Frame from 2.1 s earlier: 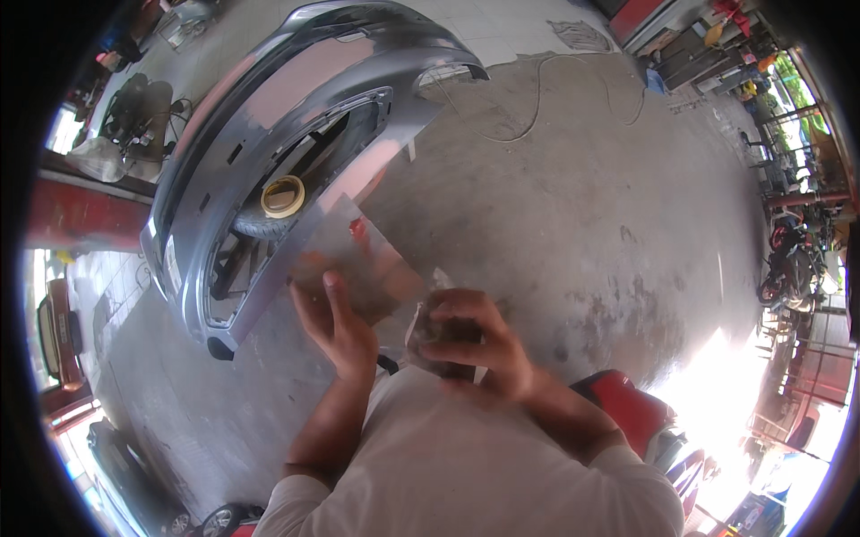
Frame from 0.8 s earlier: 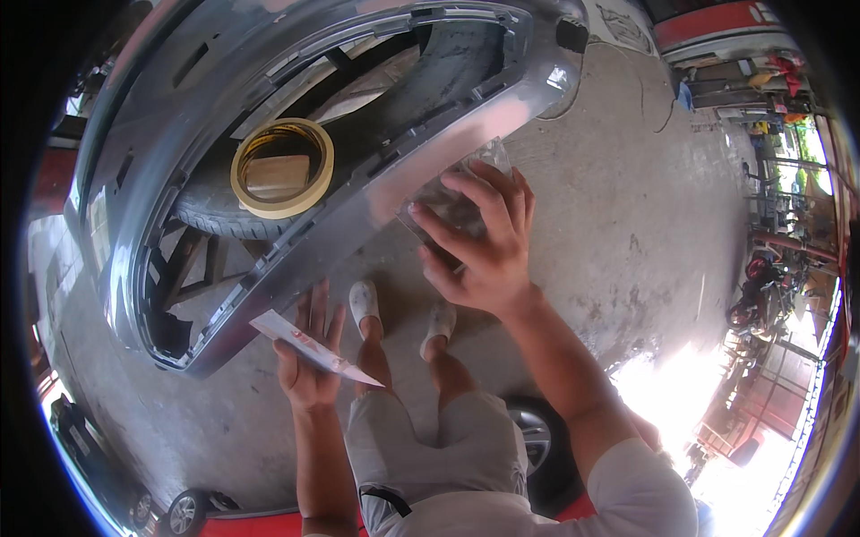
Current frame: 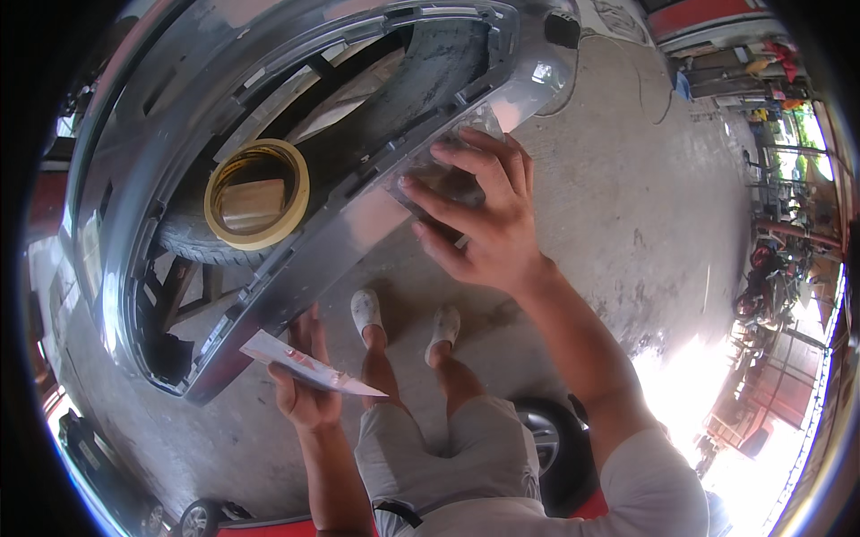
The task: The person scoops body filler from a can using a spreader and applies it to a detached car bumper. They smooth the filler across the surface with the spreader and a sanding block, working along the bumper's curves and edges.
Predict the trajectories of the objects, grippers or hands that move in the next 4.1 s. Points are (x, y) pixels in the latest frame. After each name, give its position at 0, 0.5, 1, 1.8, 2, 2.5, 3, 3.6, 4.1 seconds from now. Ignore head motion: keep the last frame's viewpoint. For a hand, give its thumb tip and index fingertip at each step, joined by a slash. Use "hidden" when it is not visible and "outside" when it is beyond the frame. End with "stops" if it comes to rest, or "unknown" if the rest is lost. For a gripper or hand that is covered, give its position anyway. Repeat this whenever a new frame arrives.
large metal mixing plate with pink filler: (309, 368) (303, 363) (294, 372) (375, 336) (423, 315) (344, 339) (198, 275) (198, 281) (204, 282)
small metal spreader: (450, 168) (488, 191) (493, 193) (504, 314) (503, 330) (487, 332) (502, 133) (486, 152) (478, 180)
left hand: (265, 366)/(271, 308) (256, 370)/(265, 309) (254, 372)/(264, 312) (336, 367)/(314, 340) (378, 335)/(368, 304) (319, 392)/(279, 340) (242, 296)/(157, 299) (247, 301)/(158, 306) (252, 298)/(163, 304)
right hand: (431, 226)/(411, 190) (466, 239)/(455, 206) (474, 231)/(464, 199) (541, 355)/(516, 316) (516, 369)/(503, 339) (490, 359)/(476, 331) (480, 184)/(471, 144) (465, 208)/(461, 171) (444, 245)/(437, 213)

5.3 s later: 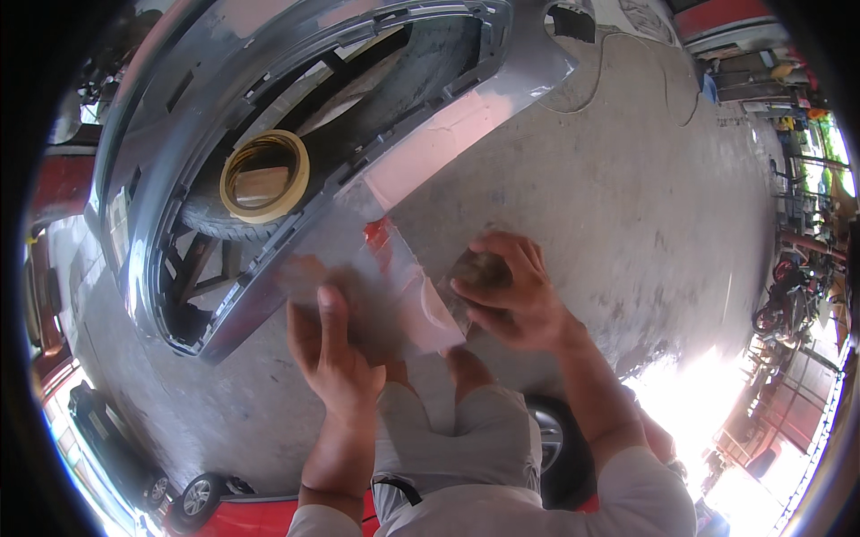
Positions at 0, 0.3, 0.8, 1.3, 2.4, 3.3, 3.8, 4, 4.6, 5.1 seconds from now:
large metal mixing plate with pink filler: (374, 289) (360, 282) (225, 201) (224, 208) (216, 212) (403, 286) (240, 208) (255, 254) (238, 292) (235, 305)
small metal spreader: (473, 279) (447, 313) (451, 163) (454, 213) (404, 182) (495, 330) (469, 294) (502, 176) (512, 200) (479, 135)
left hand: (323, 295)/(313, 260) (328, 320)/(314, 289) (247, 227)/(178, 226) (255, 232)/(170, 227) (194, 237)/(164, 218) (357, 294)/(361, 267) (189, 245)/(190, 181) (212, 254)/(217, 218) (213, 281)/(226, 261) (210, 294)/(224, 276)
right hand: (475, 324)/(460, 295) (442, 362)/(421, 336) (428, 218)/(412, 180) (429, 255)/(419, 232) (382, 242)/(360, 216) (488, 405)/(482, 368) (459, 315)/(459, 280) (484, 186)/(498, 157) (503, 208)/(515, 168) (468, 171)/(478, 105)

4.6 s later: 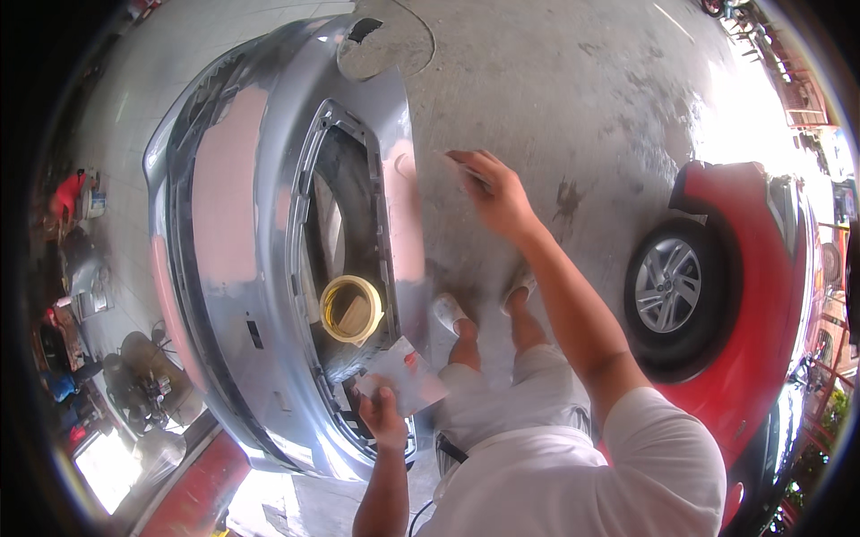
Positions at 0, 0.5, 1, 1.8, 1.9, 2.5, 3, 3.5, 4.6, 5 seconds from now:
large metal mixing plate with pink filler: (400, 379) (406, 388) (406, 389) (401, 387) (400, 386) (402, 387) (401, 388) (399, 388) (354, 401) (358, 414)
small metal spreader: (468, 172) (412, 167) (416, 201) (437, 255) (429, 205) (412, 164) (418, 221) (424, 268) (427, 322) (421, 210)
left hand: (382, 389)/(376, 373) (387, 398)/(384, 382) (385, 399)/(383, 383) (379, 397)/(377, 381) (379, 396)/(378, 380) (382, 398)/(379, 381) (380, 396)/(381, 383) (376, 397)/(376, 381) (322, 415)/(301, 380) (325, 432)/(312, 397)
right hand: (469, 181)/(448, 157) (431, 187)/(392, 157) (420, 229)/(390, 195) (450, 283)/(408, 257) (448, 233)/(404, 206) (426, 195)/(387, 163) (416, 253)/(390, 216) (427, 309)/(394, 272) (438, 343)/(440, 324) (424, 225)/(424, 201)

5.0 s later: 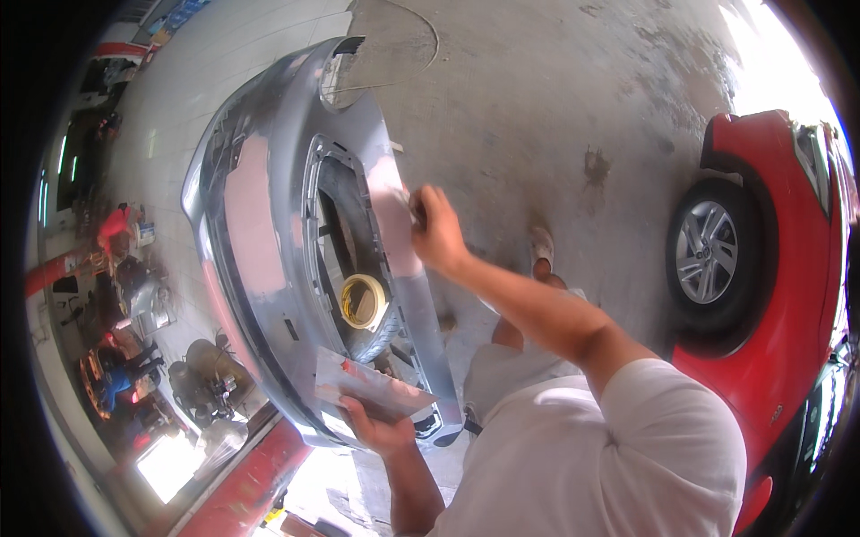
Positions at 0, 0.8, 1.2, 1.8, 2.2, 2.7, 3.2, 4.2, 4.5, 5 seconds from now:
large metal mixing plate with pink filler: (370, 388) (463, 276) (427, 376) (411, 422) (392, 363) (489, 132) outside outside (207, 17) (169, 76)
small metal spreader: (414, 211) (534, 299) (463, 178) (429, 205) (430, 312) (614, 116) outside outside outside (198, 35)
left hand: (340, 402)/(335, 376) (443, 295)/(427, 264) (395, 388)/(398, 359) (384, 426)/(389, 412) (373, 389)/(372, 364) (478, 144)/(463, 130) outside outside (205, 14)/(205, 27) (166, 77)/(171, 86)
right hand: (420, 223)/(414, 203) (513, 271)/(503, 283) (462, 164)/(459, 145) (423, 198)/(408, 175) (456, 324)/(452, 306) (633, 162)/(598, 137) (611, 4)/outside outside outside (201, 28)/(192, 45)

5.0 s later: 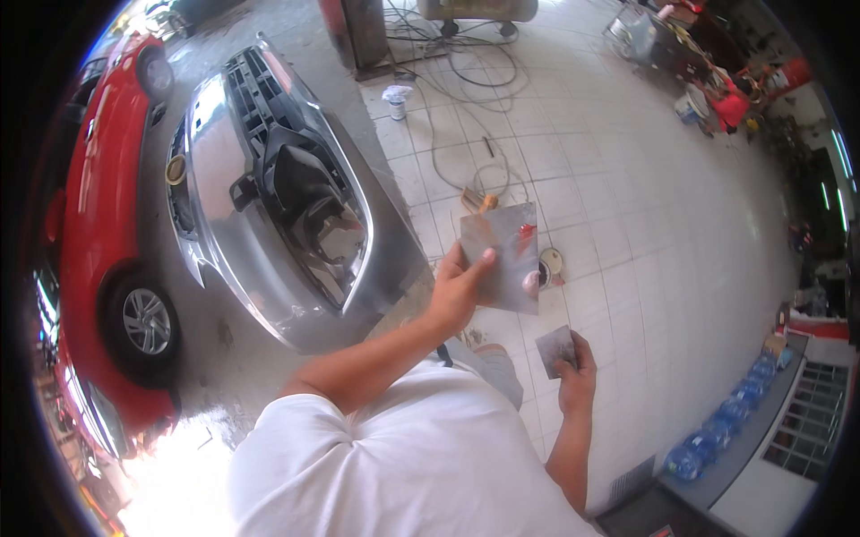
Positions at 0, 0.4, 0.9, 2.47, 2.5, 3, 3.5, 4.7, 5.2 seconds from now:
large metal mixing plate with pink filler: (501, 258) (485, 164) (418, 113) (294, 145) (295, 145) (292, 140) (282, 138) (284, 139) (288, 142)
small metal spreader: (558, 352) (586, 244) (558, 132) (354, 102) (350, 100) (340, 108) (351, 123) (339, 112) (345, 100)
left hand: (489, 253)/(488, 240) (475, 165)/(467, 158) (408, 112)/(389, 114) (276, 148)/(283, 134) (276, 149)/(284, 134) (280, 143)/(285, 134) (279, 141)/(285, 134) (282, 141)/(288, 136) (287, 144)/(287, 140)
right hand: (557, 366)/(567, 333) (593, 251)/(592, 219) (566, 139)/(555, 114) (370, 119)/(354, 113) (367, 117)/(352, 112) (354, 125)/(339, 119) (363, 139)/(343, 124) (358, 121)/(335, 111) (360, 114)/(340, 106)

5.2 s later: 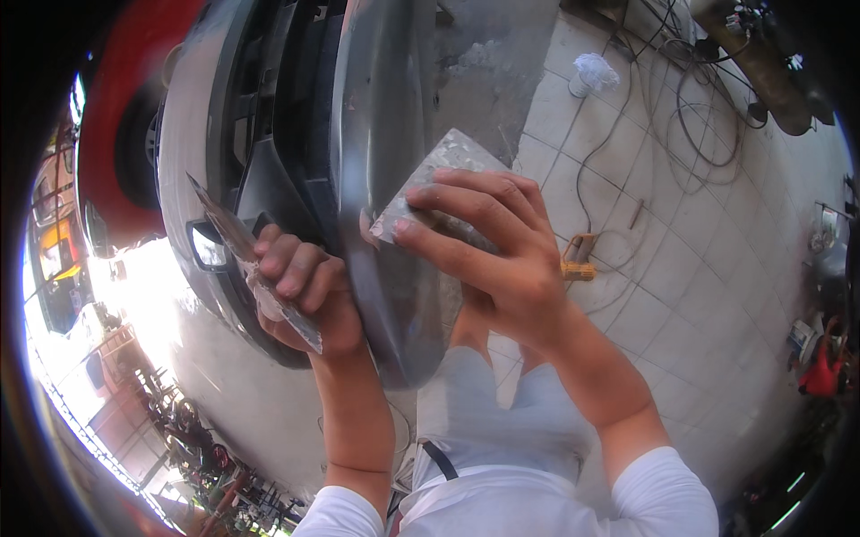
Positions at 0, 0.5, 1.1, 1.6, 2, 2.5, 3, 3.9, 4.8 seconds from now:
large metal mixing plate with pink filler: (254, 267) (258, 268) (255, 266) (256, 266) (254, 266) (262, 261) (266, 269) (263, 269) (303, 329)
small metal spreader: (441, 191) (451, 189) (435, 192) (440, 216) (429, 223) (434, 160) (454, 243) (448, 224) (419, 161)
left hand: (247, 280)/(255, 250) (251, 278)/(256, 251) (251, 285)/(257, 251) (249, 285)/(258, 247) (249, 286)/(257, 245) (253, 282)/(263, 250) (255, 296)/(264, 251) (255, 293)/(262, 257) (262, 356)/(263, 313)
right hand: (449, 257)/(405, 231) (474, 243)/(428, 213) (468, 245)/(421, 206) (468, 257)/(427, 226) (445, 271)/(404, 245) (443, 224)/(392, 198) (444, 305)/(413, 286) (425, 301)/(402, 270) (435, 213)/(384, 199)

